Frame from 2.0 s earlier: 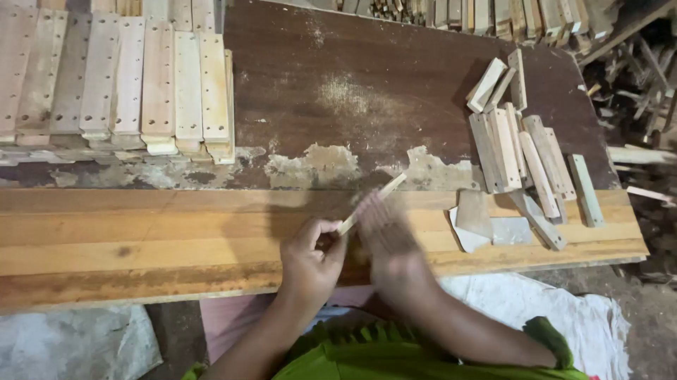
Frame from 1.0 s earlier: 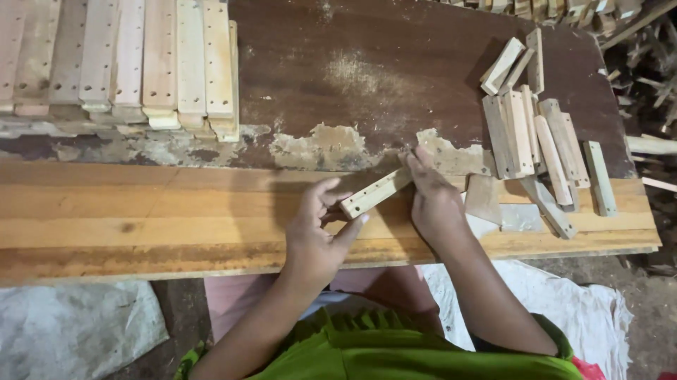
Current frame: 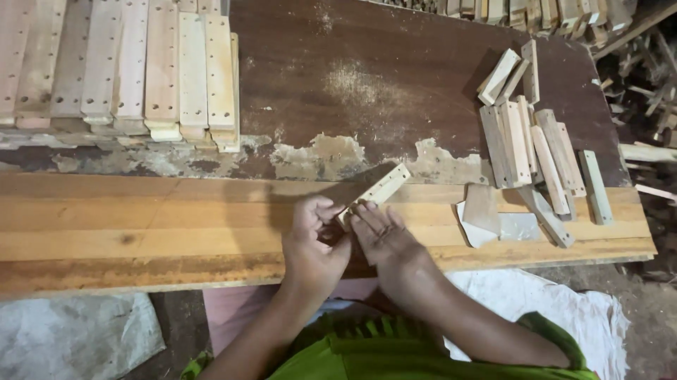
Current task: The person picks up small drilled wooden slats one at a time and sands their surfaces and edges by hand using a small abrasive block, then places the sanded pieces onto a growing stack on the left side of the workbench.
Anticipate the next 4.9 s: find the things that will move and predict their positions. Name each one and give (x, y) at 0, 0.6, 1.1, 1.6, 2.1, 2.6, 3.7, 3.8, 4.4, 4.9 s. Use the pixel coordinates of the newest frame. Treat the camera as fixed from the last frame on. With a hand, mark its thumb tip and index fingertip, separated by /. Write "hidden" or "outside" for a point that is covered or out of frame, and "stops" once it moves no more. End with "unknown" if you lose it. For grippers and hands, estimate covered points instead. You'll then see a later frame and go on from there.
yellowish drilled wooden slat: (374, 195) (374, 197) (374, 200) (380, 193) (381, 192) (377, 194) (382, 210) (384, 208) (380, 205) (377, 193)
small brown abrasive block: (360, 213) (409, 165) (391, 176) (353, 220) (357, 206) (376, 182) (410, 176) (414, 176) (417, 182) (430, 155)
left hand: (352, 229)/(330, 202) (357, 230)/(327, 196) (358, 230)/(323, 193) (355, 230)/(329, 196) (351, 231)/(334, 197) (353, 226)/(345, 212) (357, 235)/(360, 232) (370, 238)/(356, 224) (363, 233)/(335, 192) (339, 214)/(337, 206)
right hand: (381, 252)/(357, 223) (424, 187)/(405, 155) (374, 219)/(356, 180) (334, 272)/(343, 224) (364, 236)/(342, 204) (371, 235)/(372, 188) (415, 189)/(399, 169) (420, 193)/(405, 169) (420, 204)/(406, 178) (447, 155)/(439, 150)

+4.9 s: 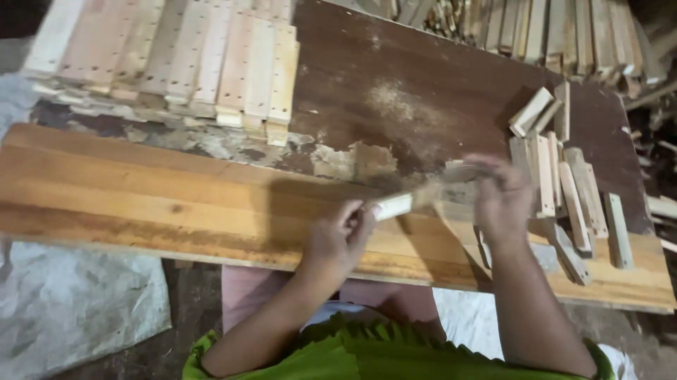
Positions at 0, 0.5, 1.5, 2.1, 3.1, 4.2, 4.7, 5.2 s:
yellowish drilled wooden slat: (407, 201) (288, 58) (282, 75) stops
whitish drilled wooden slat: (531, 111) (531, 111) (531, 111) (541, 105) (425, 199) (406, 203) stops
small brown abrasive block: (461, 172) (331, 62) (479, 148) (507, 202) (384, 214) (422, 180) (386, 208) (381, 211)
left hand: (372, 214)/(370, 207) (264, 110)/(279, 114) (427, 186)/(422, 182) (524, 134)/(522, 126) (388, 228)/(389, 195) (388, 232)/(379, 208) (375, 233)/(381, 199) (368, 233)/(378, 211)
right hand: (478, 174)/(470, 168) (292, 30)/(311, 42) (481, 127)/(484, 104) (519, 202)/(530, 200) (387, 242)/(377, 213) (436, 207)/(416, 176) (399, 241)/(380, 209) (385, 241)/(372, 209)

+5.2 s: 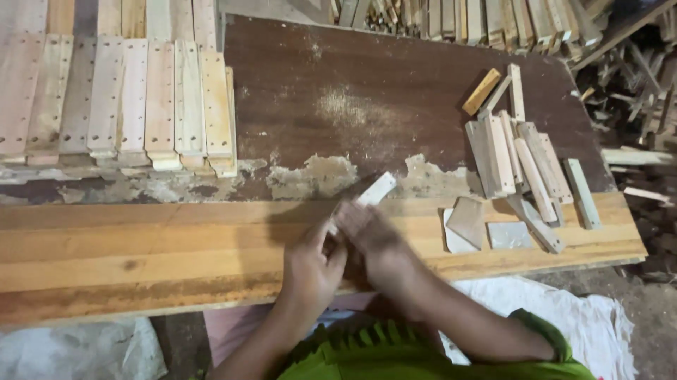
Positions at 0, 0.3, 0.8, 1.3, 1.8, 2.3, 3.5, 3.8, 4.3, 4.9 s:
whitish drilled wooden slat: (363, 204) (360, 206) (363, 214) (366, 211) (366, 217) (366, 216) (367, 214) (367, 212) (365, 213) (361, 199)
small brown abrasive block: (347, 216) (380, 171) (382, 179) (333, 224) (401, 193) (370, 196) (361, 206) (344, 225) (354, 205) (421, 161)
left hand: (335, 243)/(341, 219) (356, 235)/(339, 211) (351, 236)/(344, 233) (333, 249)/(339, 216) (351, 242)/(331, 209) (353, 247)/(320, 204) (344, 240)/(334, 237) (341, 247)/(333, 243) (344, 248)/(337, 242) (304, 217)/(305, 219)
right hand: (356, 246)/(337, 216) (397, 193)/(379, 164) (388, 215)/(371, 180) (353, 249)/(327, 225) (412, 212)/(399, 186) (354, 259)/(366, 201) (380, 238)/(352, 205) (336, 262)/(339, 225) (365, 227)/(355, 201) (426, 116)/(410, 141)

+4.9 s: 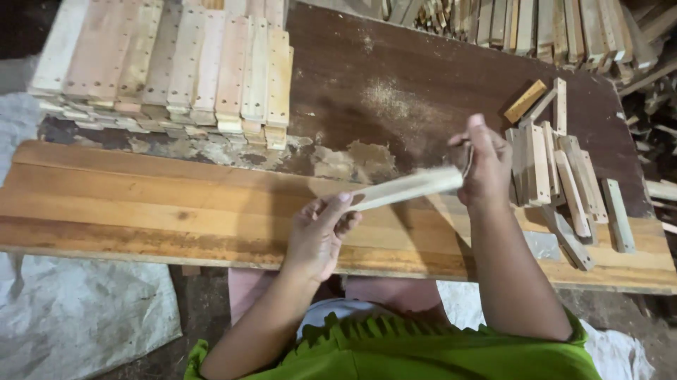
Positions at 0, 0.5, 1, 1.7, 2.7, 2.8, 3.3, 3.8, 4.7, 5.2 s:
whitish drilled wooden slat: (404, 189) (339, 119) (275, 75) stops
pinkish drilled wooden slat: (538, 164) (538, 164) (538, 164) (538, 164) (538, 146) (524, 143) (401, 202) (395, 202) (385, 206) (383, 203)
small brown abrasive block: (465, 160) (386, 116) (299, 61) (383, 57) (597, 202) (593, 201) (428, 186) (423, 177) (415, 179) (391, 184)
left hand: (348, 198)/(348, 202) (297, 157)/(326, 178) (275, 120)/(297, 124) (343, 146)/(347, 156) (530, 183)/(528, 169) (497, 165)/(505, 160) (385, 233)/(373, 199) (373, 231)/(367, 204) (380, 231)/(365, 206) (378, 226)/(364, 201)
right hand: (477, 118)/(457, 140) (354, 85)/(357, 83) (271, 38)/(278, 20) (378, 11)/(376, 23) (599, 201)/(613, 207) (594, 199)/(610, 206) (435, 201)/(428, 181) (429, 201)/(420, 175) (436, 209)/(415, 174) (400, 214)/(391, 192)

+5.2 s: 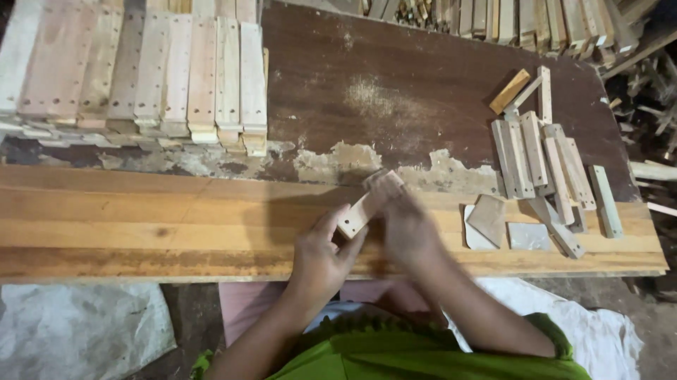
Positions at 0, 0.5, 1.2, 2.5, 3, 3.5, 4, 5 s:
pinkish drilled wooden slat: (370, 204) (372, 197) (370, 207) (374, 214) (365, 215) (361, 218) (368, 212) (378, 209)
small brown abrasive block: (378, 183) (350, 212) (393, 167) (349, 211) (364, 191) (389, 170) (394, 165) (351, 223)
left hand: (365, 229)/(350, 204) (359, 228)/(353, 206) (366, 230)/(350, 205) (353, 230)/(358, 211) (355, 228)/(353, 216) (353, 229)/(354, 216) (356, 229)/(355, 212) (352, 247)/(350, 209)
right hand: (389, 213)/(378, 191) (330, 296)/(350, 215) (404, 192)/(393, 164) (368, 243)/(347, 213) (372, 248)/(345, 223) (404, 199)/(383, 170) (407, 191)/(395, 162) (373, 258)/(352, 223)

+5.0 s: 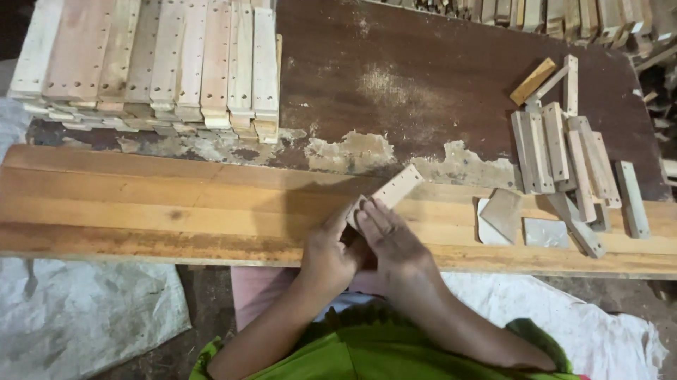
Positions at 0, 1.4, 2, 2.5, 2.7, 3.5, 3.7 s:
pinkish drilled wooden slat: (388, 195) (378, 195) (378, 189) (384, 198) (391, 190) (302, 96) outside
small brown abrasive block: (362, 212) (394, 166) (404, 156) (405, 163) (364, 192) (358, 93) (282, 30)
left hand: (362, 236)/(361, 197) (368, 225)/(358, 195) (370, 224)/(361, 198) (363, 221)/(370, 213) (354, 223)/(360, 205) (278, 153)/(261, 132) (193, 69)/(160, 35)
right hand: (383, 249)/(363, 213) (412, 206)/(407, 192) (419, 180)/(404, 150) (406, 211)/(387, 183) (387, 231)/(365, 200) (348, 55)/(342, 64) outside

